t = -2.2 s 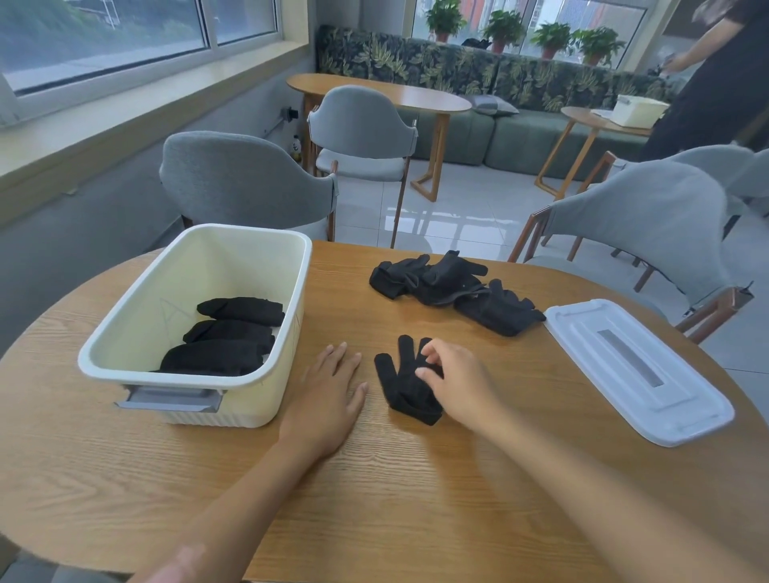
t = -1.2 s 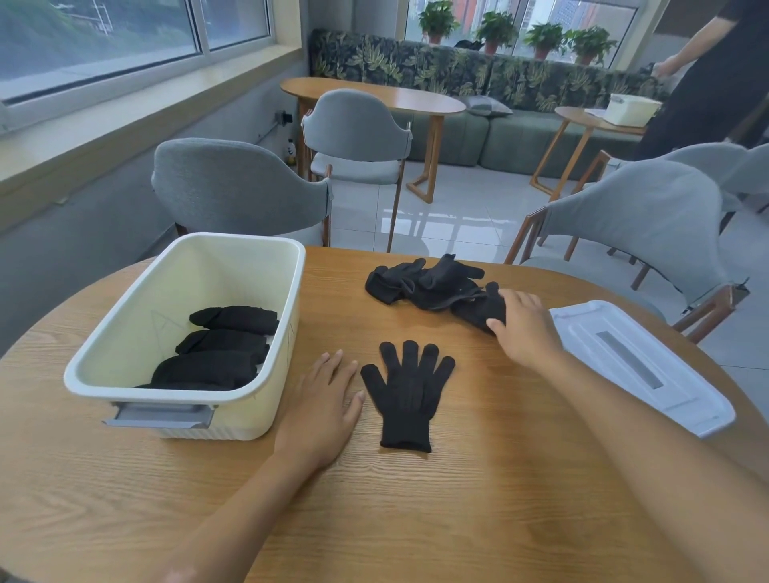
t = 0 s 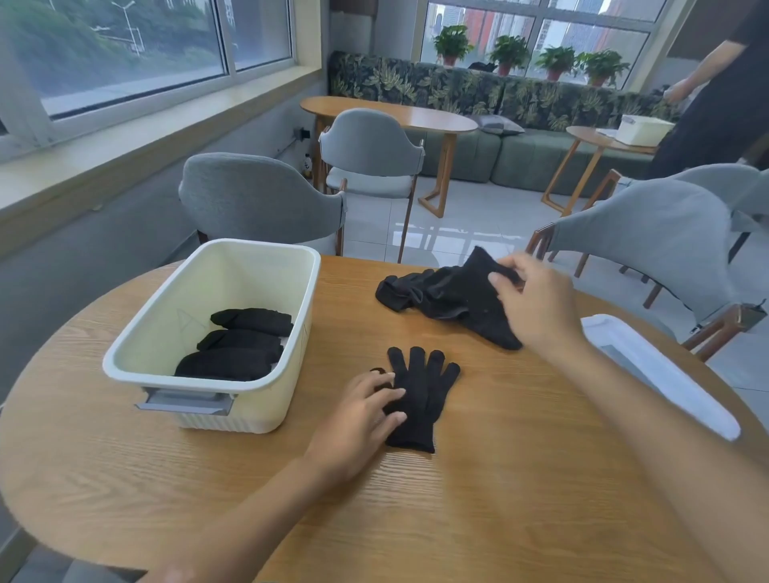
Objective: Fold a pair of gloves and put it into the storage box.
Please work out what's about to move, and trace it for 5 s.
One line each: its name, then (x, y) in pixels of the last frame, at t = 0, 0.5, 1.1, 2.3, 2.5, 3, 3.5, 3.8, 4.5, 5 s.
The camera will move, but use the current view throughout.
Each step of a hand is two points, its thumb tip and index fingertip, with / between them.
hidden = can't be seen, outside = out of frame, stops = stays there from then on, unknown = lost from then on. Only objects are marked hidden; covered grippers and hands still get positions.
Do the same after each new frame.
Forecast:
black knit glove: (483, 295) (419, 375) (419, 390) (415, 392) (415, 391) (415, 394) (414, 393) stops
left hand: (401, 410)/(403, 387) (400, 430)/(410, 409) (401, 434)/(405, 402) (395, 435)/(389, 418) (397, 433)/(402, 391) (395, 434)/(399, 394) (401, 438)/(399, 396) (402, 440)/(400, 393) (402, 430)/(392, 387) (406, 447)/(409, 416)
right hand: (497, 271)/(494, 266) (435, 428)/(426, 404) (430, 451)/(420, 424) (440, 430)/(419, 416) (439, 428)/(418, 416) (463, 396)/(452, 366) (467, 377)/(449, 360) (397, 390)/(396, 363) (400, 376)/(397, 346) (458, 418)/(445, 395)

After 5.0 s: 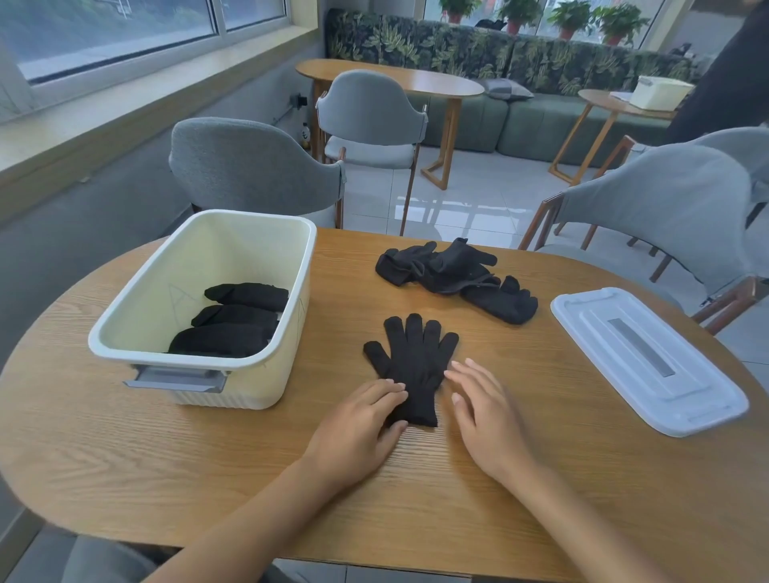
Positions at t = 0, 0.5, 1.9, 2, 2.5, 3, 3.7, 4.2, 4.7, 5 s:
black knit glove: (413, 373) (419, 368) (416, 361) (414, 358) (414, 357) (411, 363) (410, 358) (410, 353) (410, 352) (411, 362)
black knit glove: (413, 367) (419, 362) (416, 357) (414, 356) (414, 355) (411, 360) (410, 356) (410, 351) (410, 351) (412, 361)
left hand: (407, 422)/(410, 391) (387, 401)/(405, 394) (406, 396)/(408, 379) (406, 403)/(410, 377) (403, 391)/(410, 372) (397, 375)/(399, 366) (395, 370)/(399, 358) (404, 380)/(403, 346) (386, 381)/(398, 351) (390, 378)/(394, 360)
right hand: (459, 393)/(447, 369) (443, 426)/(436, 383) (431, 389)/(435, 378) (426, 401)/(419, 386) (428, 398)/(423, 372) (426, 389)/(428, 372) (428, 368)/(425, 355) (435, 395)/(418, 356) (431, 374)/(418, 350) (424, 394)/(424, 360)

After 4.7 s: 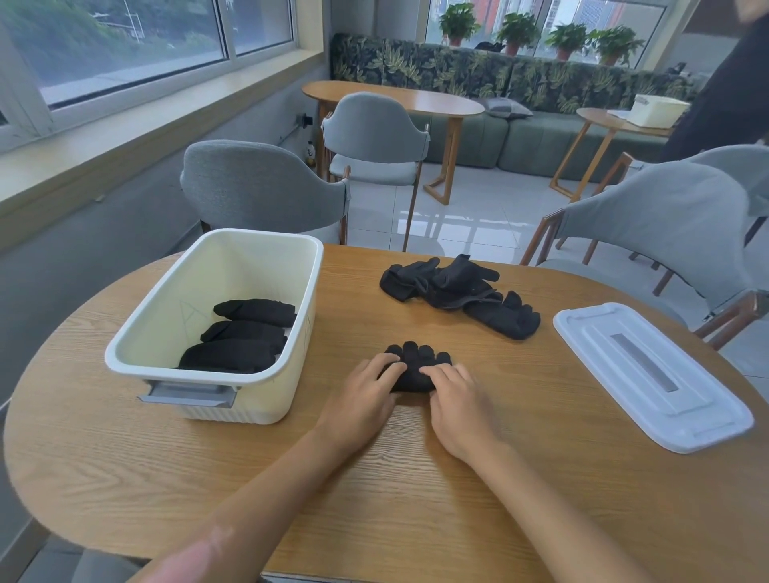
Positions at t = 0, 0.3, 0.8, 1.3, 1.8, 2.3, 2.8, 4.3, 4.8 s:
black knit glove: (415, 368) (416, 377) (418, 369) (417, 369) (418, 373) (423, 375) (405, 347) (240, 328) (242, 328)
black knit glove: (415, 367) (416, 376) (418, 368) (417, 367) (418, 373) (423, 375) (405, 347) (240, 328) (242, 328)
left hand: (391, 396)/(402, 367) (394, 393)/(398, 375) (405, 358)/(404, 350) (409, 358)/(401, 349) (408, 363)/(415, 351) (408, 362)/(405, 362) (396, 327)/(399, 328) (227, 322)/(236, 317) (228, 319)/(237, 311)
right hand: (436, 389)/(422, 365) (428, 409)/(429, 375) (427, 366)/(432, 366) (426, 364)/(441, 371) (429, 375)/(426, 359) (432, 370)/(425, 362) (420, 343)/(406, 339) (261, 320)/(265, 318) (268, 322)/(268, 322)

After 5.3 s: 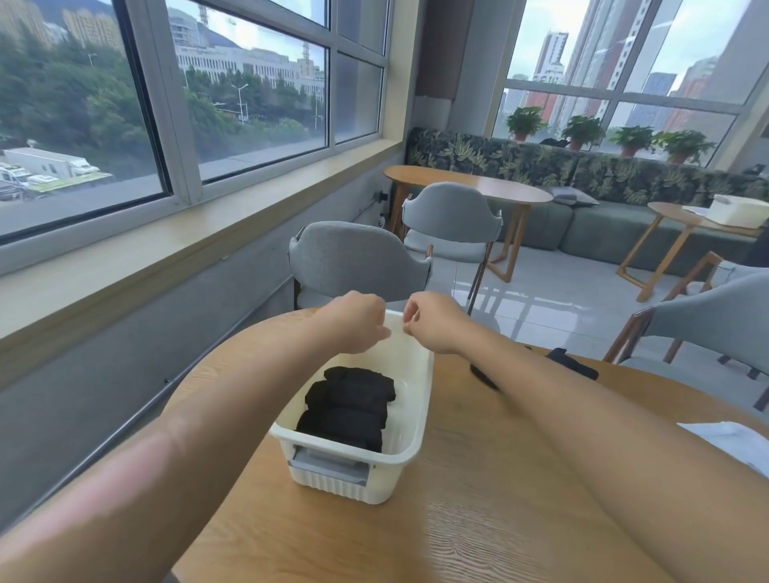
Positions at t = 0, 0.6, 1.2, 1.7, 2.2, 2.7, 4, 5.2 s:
black knit glove: (609, 419) (609, 419) (609, 419) (600, 413) (598, 415) (633, 398) (573, 512) (614, 546)
black knit glove: hidden hidden (563, 376) (563, 376) (563, 376) (563, 376) (563, 376) (579, 372)
left hand: (389, 327)/(376, 327) (511, 404)/(494, 398) (492, 474)/(479, 437) (488, 473)/(478, 436) (489, 472)/(479, 435) (489, 471)/(479, 435) stops
right hand: (407, 322)/(406, 321) (526, 406)/(525, 409) (618, 477)/(608, 469) (621, 418)/(615, 405) (606, 418)/(612, 414) (648, 388)/(653, 388) (534, 500)/(533, 464) (609, 354)/(600, 347)

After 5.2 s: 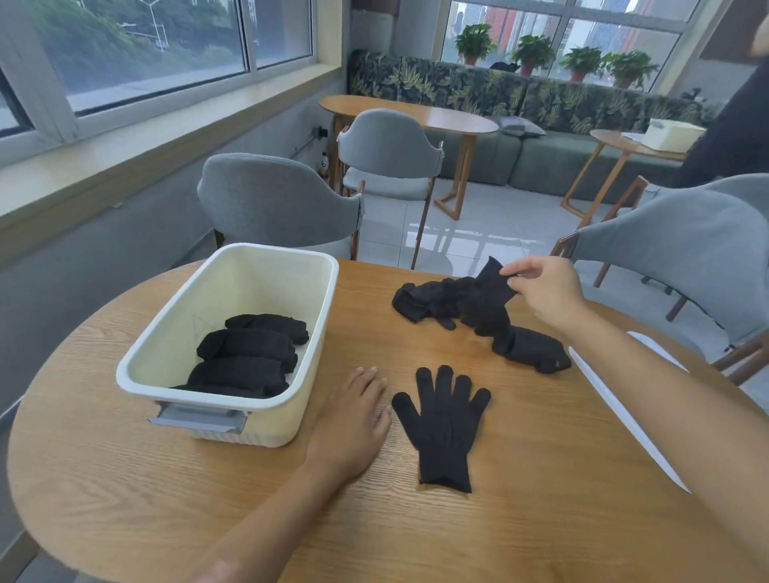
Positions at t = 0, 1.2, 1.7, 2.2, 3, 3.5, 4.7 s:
black knit glove: (487, 297) (444, 398) (445, 395) (444, 410) (462, 414) (440, 417) (438, 415)
left hand: (390, 400)/(384, 369) (396, 416)/(390, 421) (428, 456)/(426, 424) (425, 454)/(429, 422) (429, 455)/(425, 413) (424, 455)/(418, 405) (420, 456)/(400, 399)
right hand: (513, 276)/(503, 270) (438, 467)/(438, 426) (458, 440)/(449, 417) (465, 468)/(453, 438) (491, 451)/(488, 426) (462, 484)/(451, 450) (454, 480)/(444, 448)

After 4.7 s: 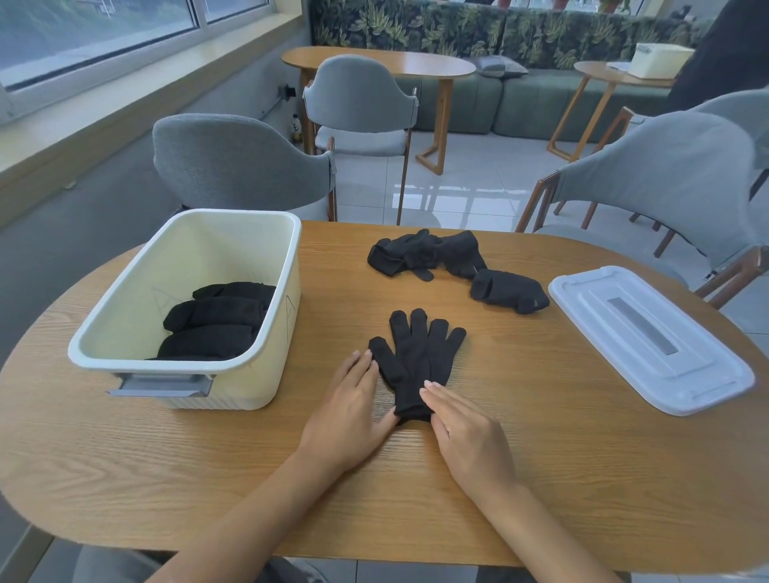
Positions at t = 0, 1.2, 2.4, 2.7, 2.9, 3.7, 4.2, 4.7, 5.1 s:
black knit glove: (416, 370) (421, 364) (413, 356) (413, 355) (412, 361) (408, 353) (409, 349) (410, 355) (407, 356)
black knit glove: (416, 363) (421, 359) (413, 352) (413, 352) (412, 359) (408, 350) (409, 347) (411, 354) (408, 356)
left hand: (400, 403)/(377, 351) (406, 397)/(412, 388) (409, 398)/(408, 362) (403, 391)/(406, 362) (402, 392)/(402, 373) (396, 354)/(392, 346) (398, 380)/(398, 345) (389, 378)/(397, 354) (399, 354)/(394, 348)
right hand: (436, 423)/(424, 394) (431, 421)/(426, 380) (431, 405)/(425, 369) (433, 399)/(427, 368) (427, 400)/(427, 374) (422, 355)/(421, 342) (430, 394)/(416, 360) (420, 378)/(419, 356) (424, 351)/(419, 353)

